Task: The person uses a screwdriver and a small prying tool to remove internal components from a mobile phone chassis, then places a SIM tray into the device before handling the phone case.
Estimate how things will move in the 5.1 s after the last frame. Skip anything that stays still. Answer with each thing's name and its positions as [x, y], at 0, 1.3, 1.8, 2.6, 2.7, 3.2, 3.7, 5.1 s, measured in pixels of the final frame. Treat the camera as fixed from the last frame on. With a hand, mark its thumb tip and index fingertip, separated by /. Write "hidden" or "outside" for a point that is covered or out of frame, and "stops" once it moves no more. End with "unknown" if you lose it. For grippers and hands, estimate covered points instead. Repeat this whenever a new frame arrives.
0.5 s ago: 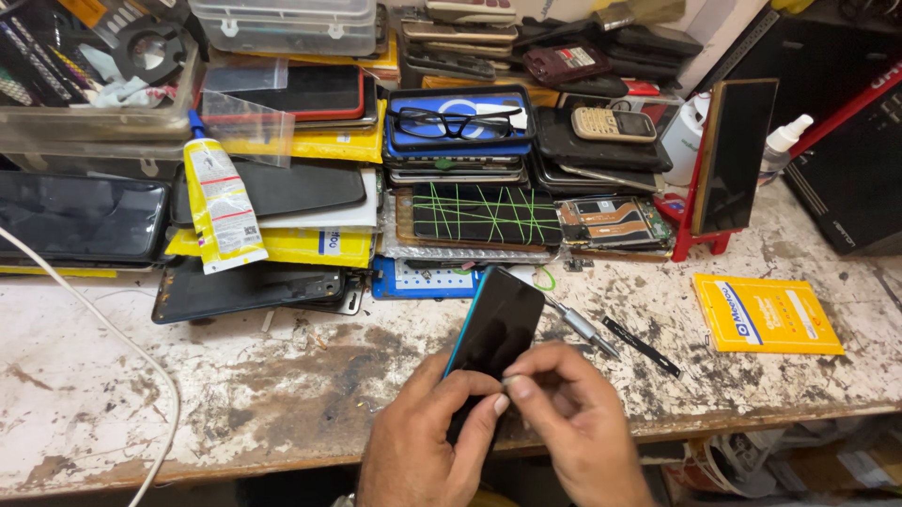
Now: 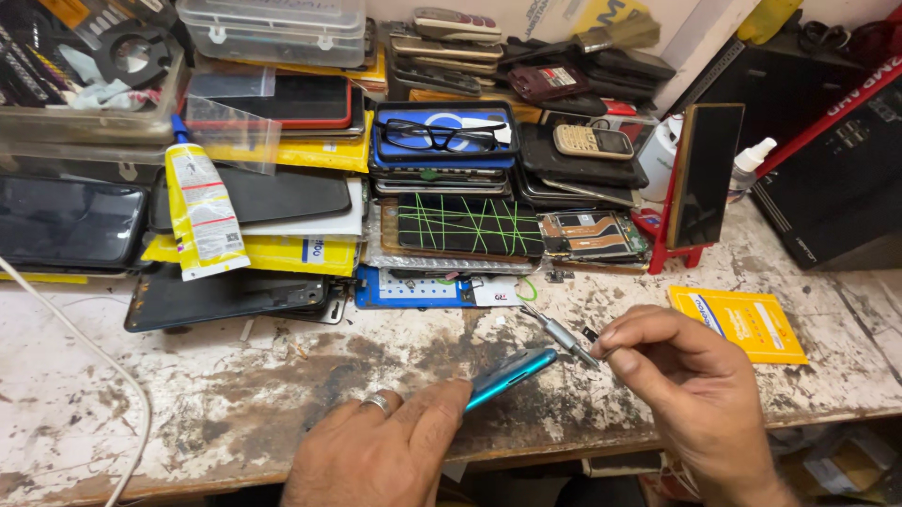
teal-edged smartphone with black screen: [496, 384] [488, 401] [397, 363] outside outside outside outside outside
white charging cable: [110, 361] [110, 361] [110, 361] outside outside outside outside outside
left hand: [428, 436]/[452, 376] [442, 445]/[458, 397] [386, 394]/[365, 339] outside outside outside outside outside
right hand: [617, 358]/[610, 344] [514, 437]/[509, 386] [462, 374]/[455, 329] outside outside [28, 492]/[29, 467] [27, 481]/[73, 464] [366, 360]/[352, 347]

